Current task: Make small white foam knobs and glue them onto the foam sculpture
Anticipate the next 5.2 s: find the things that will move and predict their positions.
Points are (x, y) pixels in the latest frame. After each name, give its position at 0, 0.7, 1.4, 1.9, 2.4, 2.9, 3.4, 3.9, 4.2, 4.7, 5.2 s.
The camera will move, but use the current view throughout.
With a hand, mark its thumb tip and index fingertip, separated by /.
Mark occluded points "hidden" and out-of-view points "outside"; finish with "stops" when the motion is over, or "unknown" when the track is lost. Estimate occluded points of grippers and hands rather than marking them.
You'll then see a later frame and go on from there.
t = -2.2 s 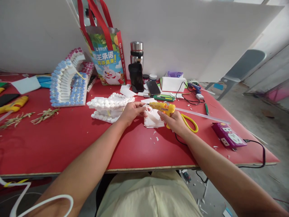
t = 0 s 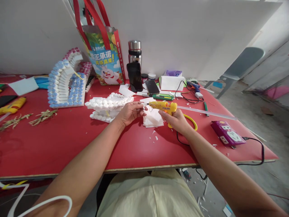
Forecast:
yellow hot glue gun: (167, 107) (168, 107) (168, 106) (168, 107) (171, 107) (167, 108) (167, 109) (172, 105) (192, 102) (197, 103) (196, 104)
small white foam knob: (144, 105) (144, 105) (144, 106) (145, 106) (143, 105) (143, 106) (144, 106) (146, 105) (150, 110) stops
left hand: (144, 106)/(144, 106) (141, 105)/(141, 105) (142, 105)/(141, 105) (143, 107)/(145, 106) (142, 107)/(144, 105) (143, 106)/(145, 104) (146, 107)/(146, 105) (147, 107)/(147, 106) (153, 112)/(151, 110) stops
right hand: (160, 112)/(165, 118) (160, 112)/(164, 119) (160, 112)/(164, 119) (160, 112)/(164, 118) (162, 112)/(162, 116) (160, 114)/(160, 117) (159, 114)/(162, 119) (165, 109)/(168, 116) (183, 104)/(184, 112) (190, 104)/(189, 111) unknown

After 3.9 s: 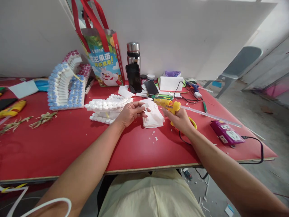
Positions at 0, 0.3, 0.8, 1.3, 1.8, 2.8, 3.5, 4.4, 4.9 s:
yellow hot glue gun: (171, 106) (190, 102) (196, 104) (194, 104) stops
small white foam knob: (145, 106) (149, 111) (148, 111) (148, 111) (149, 112) (149, 108) (149, 109) (147, 110) (147, 111)
left hand: (146, 108)/(146, 107) (152, 113)/(150, 111) (152, 113)/(149, 111) (152, 114)/(150, 111) (154, 115)/(151, 114) (151, 107)/(148, 109) (150, 109)/(147, 109) (150, 110)/(147, 111) (150, 113)/(148, 114)
right hand: (164, 110)/(167, 116) (181, 105)/(182, 112) (189, 105)/(188, 111) unknown

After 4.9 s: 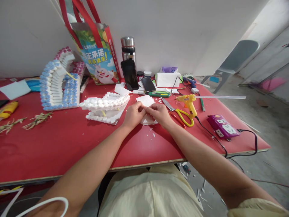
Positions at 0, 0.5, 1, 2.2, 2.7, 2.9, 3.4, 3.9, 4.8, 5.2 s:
small white foam knob: (144, 108) (146, 108) (146, 109) (146, 107) (147, 107) (147, 107) (146, 107) (146, 106) (148, 103) (143, 103)
left hand: (147, 110)/(145, 112) (149, 110)/(146, 112) (147, 111)/(146, 113) (148, 108)/(148, 108) (150, 108)/(147, 109) (150, 108)/(148, 108) (148, 108)/(147, 107) (150, 108)/(148, 107) (150, 106)/(150, 100) (145, 104)/(144, 103)
right hand: (143, 107)/(148, 114) (147, 108)/(151, 116) (147, 109)/(150, 116) (146, 106)/(149, 110) (146, 106)/(150, 109) (146, 106)/(151, 109) (144, 105)/(150, 109) (145, 106)/(150, 109) (147, 105)/(149, 107) (163, 105)/(165, 108)

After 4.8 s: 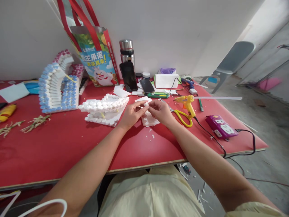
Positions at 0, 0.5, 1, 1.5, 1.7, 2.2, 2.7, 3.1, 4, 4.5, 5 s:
scissors with red and yellow handles: (177, 114) (174, 115) (171, 115) (164, 111) (160, 113) (154, 112) (154, 112) stops
small white foam knob: (147, 105) (142, 104) (141, 102) (141, 102) (142, 103) stops
left hand: (148, 108)/(149, 101) (144, 106)/(143, 104) (140, 104)/(139, 102) stops
right hand: (146, 107)/(148, 108) (162, 106)/(163, 109) (174, 120)/(174, 114) (159, 122)/(163, 110) (154, 122)/(160, 111) (149, 120)/(154, 110) (150, 118)/(154, 112) (151, 117)/(154, 114) (152, 118)/(155, 109) (152, 118)/(155, 111) (152, 118)/(156, 112)

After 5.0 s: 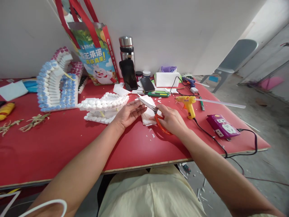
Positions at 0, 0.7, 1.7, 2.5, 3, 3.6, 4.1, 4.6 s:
scissors with red and yellow handles: (156, 111) (156, 111) (157, 111) (157, 111) (156, 111) (163, 106) (157, 110) (156, 111)
right hand: (152, 117)/(156, 111) (151, 119)/(155, 108) (152, 115)/(156, 111) (151, 118)/(155, 107) (152, 118)/(155, 109) (155, 110)/(161, 105) (152, 117)/(155, 105) (151, 116)/(155, 109)

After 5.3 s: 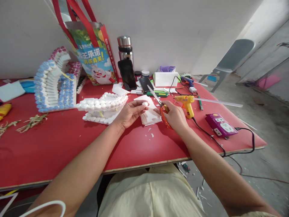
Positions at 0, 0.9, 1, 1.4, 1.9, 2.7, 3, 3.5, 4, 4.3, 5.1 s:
scissors with red and yellow handles: (162, 106) (156, 110) (156, 110) (155, 110) (156, 111) (156, 110) (156, 111) (156, 111) (156, 110) stops
right hand: (156, 109)/(160, 106) (151, 117)/(154, 106) (151, 117)/(154, 107) (151, 117)/(154, 106) (152, 116)/(154, 107) (151, 117)/(154, 106) (152, 117)/(154, 105) (152, 116)/(154, 108) (152, 117)/(155, 106) (152, 116)/(155, 106) (154, 113)/(157, 109)

